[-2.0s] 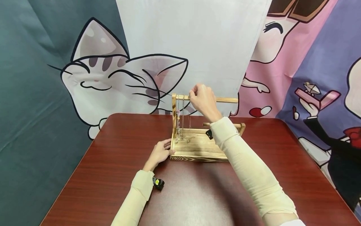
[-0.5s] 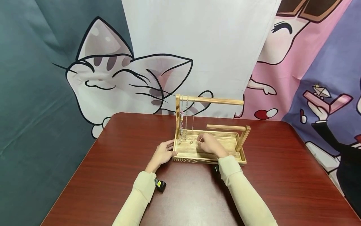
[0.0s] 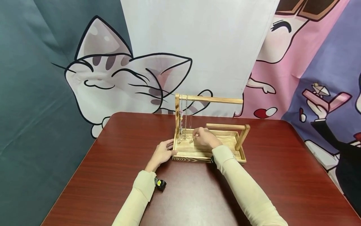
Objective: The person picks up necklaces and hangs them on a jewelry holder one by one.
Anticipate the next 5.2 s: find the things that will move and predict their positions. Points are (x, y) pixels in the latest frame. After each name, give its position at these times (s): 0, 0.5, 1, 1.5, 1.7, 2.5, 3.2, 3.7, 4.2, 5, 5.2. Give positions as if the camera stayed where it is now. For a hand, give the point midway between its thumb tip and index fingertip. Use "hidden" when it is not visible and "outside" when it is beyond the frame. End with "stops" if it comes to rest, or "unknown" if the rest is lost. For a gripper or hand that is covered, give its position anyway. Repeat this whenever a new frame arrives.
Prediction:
right hand: (194, 139) (193, 138) (194, 138) (197, 146) (202, 148) (200, 144) (199, 144) (198, 143) (195, 145) (199, 142) (198, 142)

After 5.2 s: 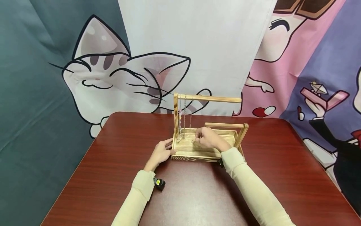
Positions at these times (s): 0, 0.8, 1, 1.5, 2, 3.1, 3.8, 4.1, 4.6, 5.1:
thin gold necklace with small pendant: (193, 141) (191, 139) (192, 139) (196, 134) (197, 128) (196, 121) (200, 121) (202, 121) (208, 120) (219, 118)
right hand: (197, 141) (192, 134) (192, 131) (194, 125) (197, 114) (197, 106) (201, 106) (204, 106) (210, 106) (223, 103)

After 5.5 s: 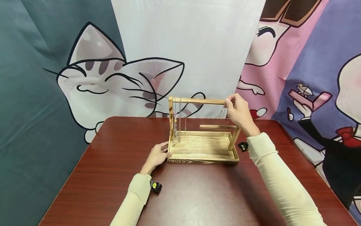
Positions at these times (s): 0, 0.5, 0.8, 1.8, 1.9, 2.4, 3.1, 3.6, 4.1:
thin gold necklace with small pendant: (223, 115) (227, 114) (231, 112) (219, 112) (216, 113) (212, 114) (200, 116) (197, 117) hidden
right hand: (226, 100) (233, 98) (237, 95) (227, 95) (226, 95) (217, 96) (203, 97) (196, 98) unknown

